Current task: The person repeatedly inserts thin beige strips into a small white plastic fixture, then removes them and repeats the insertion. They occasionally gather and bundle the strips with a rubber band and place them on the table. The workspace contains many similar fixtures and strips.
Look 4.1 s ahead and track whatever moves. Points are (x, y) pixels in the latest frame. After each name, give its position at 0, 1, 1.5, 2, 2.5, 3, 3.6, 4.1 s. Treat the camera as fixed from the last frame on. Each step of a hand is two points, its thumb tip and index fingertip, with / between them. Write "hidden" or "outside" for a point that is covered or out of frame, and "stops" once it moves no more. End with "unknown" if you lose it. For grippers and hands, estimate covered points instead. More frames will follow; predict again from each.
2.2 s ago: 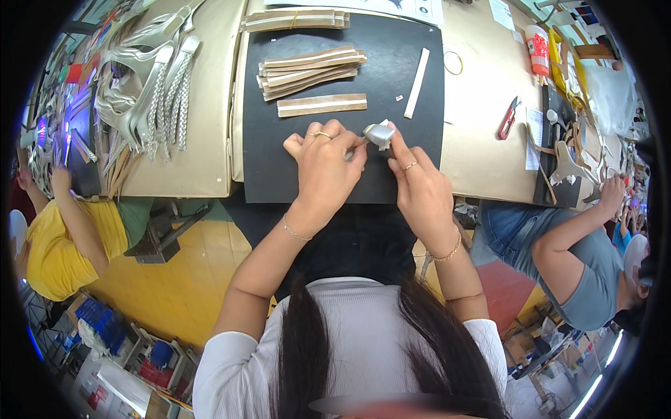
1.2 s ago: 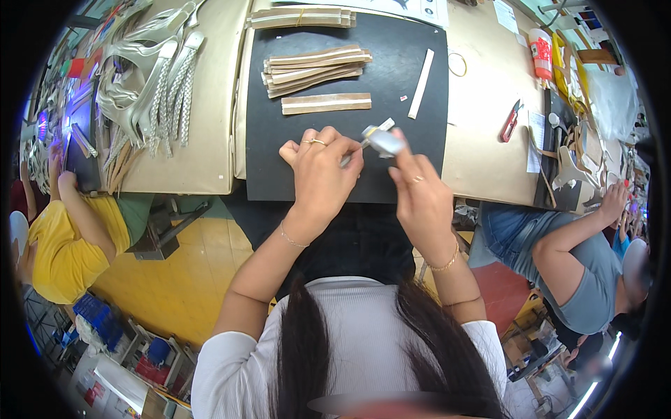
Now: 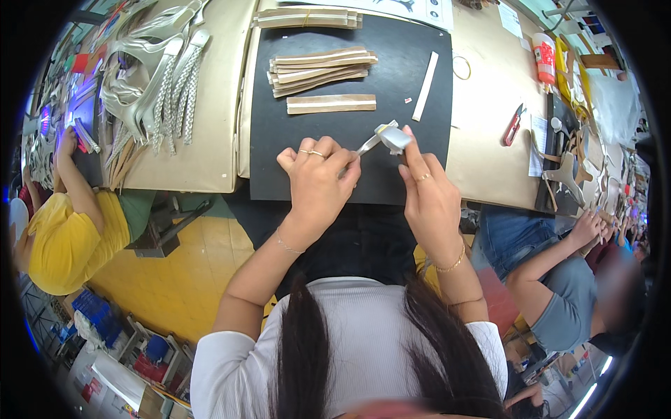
small metal-headed hammer: (393, 138) (377, 136) (395, 131) (370, 143) (383, 141) (363, 150) (366, 156) (374, 159)
thin beige strip: (366, 147) (362, 143) (369, 136) (377, 128) (370, 133) stops
left hand: (354, 161)/(351, 159) (356, 154)/(351, 147) (353, 152)/(351, 150) (352, 156)/(349, 151) (349, 158)/(345, 156) (347, 159)/(344, 157) (344, 166)/(339, 162) (342, 168)/(338, 166)
right hand: (399, 171)/(400, 130) (389, 164)/(386, 127) (397, 163)/(402, 122) (385, 173)/(379, 133) (388, 174)/(389, 132) (381, 177)/(377, 136) (380, 181)/(376, 138) (375, 182)/(371, 142)

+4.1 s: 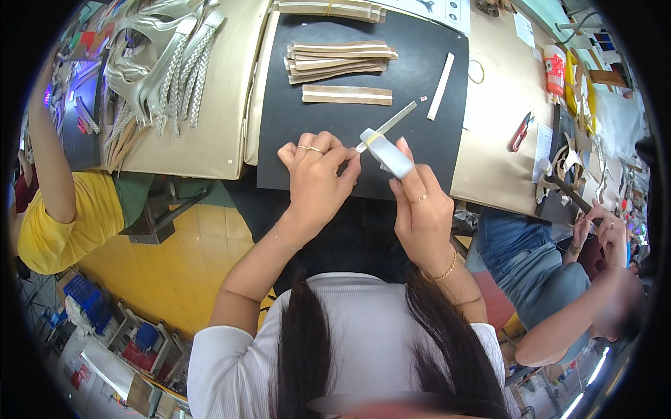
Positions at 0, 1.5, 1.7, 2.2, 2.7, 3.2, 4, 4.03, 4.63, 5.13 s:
small metal-headed hammer: (388, 154) (357, 162) (401, 150) (421, 130) (449, 132) (421, 136) (399, 115) (398, 115) (390, 110) (391, 112)
thin beige strip: (386, 127) (381, 133) (391, 130) (390, 131) (425, 82) stops
thin beige strip: (347, 95) (347, 95) (347, 95) (347, 95) (347, 95) (370, 124) (379, 122) stops
left hand: (352, 161)/(348, 159) (342, 172)/(341, 167) (354, 173)/(357, 161) (365, 163)/(371, 150) (405, 113)/(400, 100) (360, 125)/(359, 113) (365, 130)/(374, 121) (365, 129)/(374, 120) (364, 129)/(373, 118) (373, 132)/(371, 122)
right hand: (386, 177)/(387, 136) (377, 189)/(370, 149) (400, 179)/(403, 138) (415, 161)/(422, 120) (444, 159)/(458, 128) (424, 164)/(431, 133) (406, 145)/(414, 107) (405, 143)/(412, 105) (402, 140)/(404, 101) (401, 141)/(404, 102)

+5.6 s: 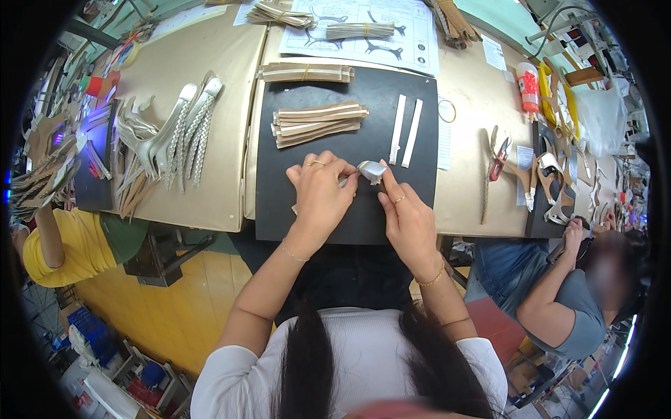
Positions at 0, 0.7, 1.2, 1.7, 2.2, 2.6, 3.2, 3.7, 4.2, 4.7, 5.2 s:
small metal-headed hammer: (372, 171) (369, 171) (383, 167) (367, 170) (364, 170) (362, 174) (370, 172) (356, 178) (357, 177) (365, 175) (367, 169)
thin beige strip: (343, 181) (344, 183) (346, 182) (339, 187) (339, 189) (342, 189) (345, 182) (338, 189) (330, 195) (339, 186) (337, 188)
left hand: (353, 176)/(350, 175) (353, 177)/(349, 176) (353, 178)/(349, 176) (346, 184)/(344, 179) (347, 182)/(344, 180) (348, 187)/(345, 180) (343, 186)/(341, 186) (343, 189)/(340, 185) (337, 191)/(335, 187) (338, 191)/(335, 190) (336, 196)/(332, 192)
right hand: (381, 196)/(380, 161) (381, 195)/(379, 160) (384, 193)/(386, 156) (378, 195)/(376, 161) (380, 194)/(377, 155) (375, 199)/(370, 165) (377, 201)/(377, 163) (371, 203)/(365, 167) (371, 201)/(366, 166) (369, 202)/(365, 164) (379, 195)/(374, 159)

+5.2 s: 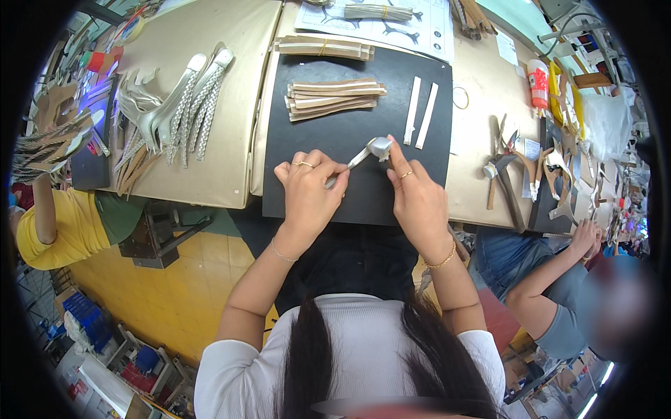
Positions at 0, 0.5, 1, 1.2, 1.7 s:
small metal-headed hammer: (381, 148) (382, 155) (366, 158) (372, 156) (357, 165)
right hand: (391, 175)/(388, 138) (380, 184)/(382, 143) (378, 182)/(373, 147) (381, 186)/(379, 147) (374, 189)/(369, 152)

